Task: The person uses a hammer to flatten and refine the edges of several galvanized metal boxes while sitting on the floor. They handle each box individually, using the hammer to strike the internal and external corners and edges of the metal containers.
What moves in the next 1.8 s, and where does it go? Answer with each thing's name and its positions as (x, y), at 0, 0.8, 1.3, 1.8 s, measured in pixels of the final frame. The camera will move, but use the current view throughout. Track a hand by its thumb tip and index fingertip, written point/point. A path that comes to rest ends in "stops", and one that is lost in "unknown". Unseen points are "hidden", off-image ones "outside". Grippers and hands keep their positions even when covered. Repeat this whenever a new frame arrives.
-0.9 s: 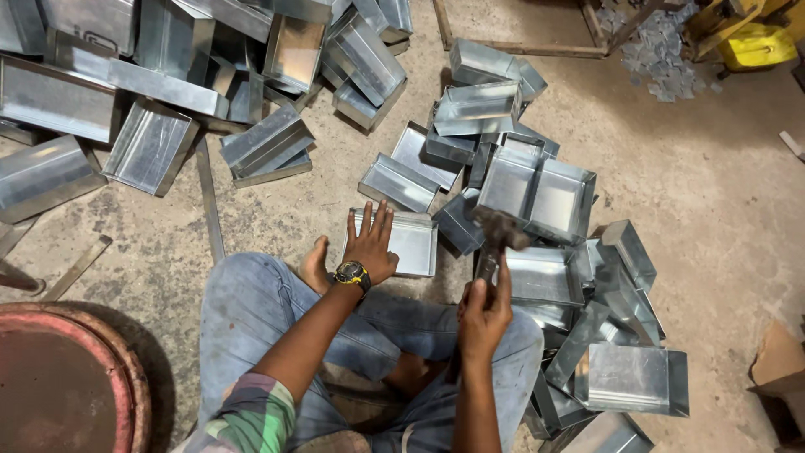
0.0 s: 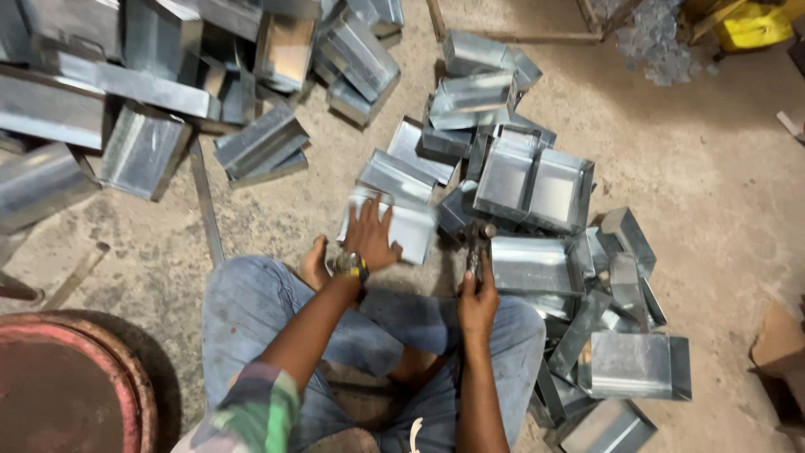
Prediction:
shallow galvanized metal box: (390, 228) (385, 222) (387, 230) (385, 245)
left hand: (394, 245)/(388, 206) (402, 234)/(384, 182) (401, 251)/(384, 198) (389, 248)/(384, 211)

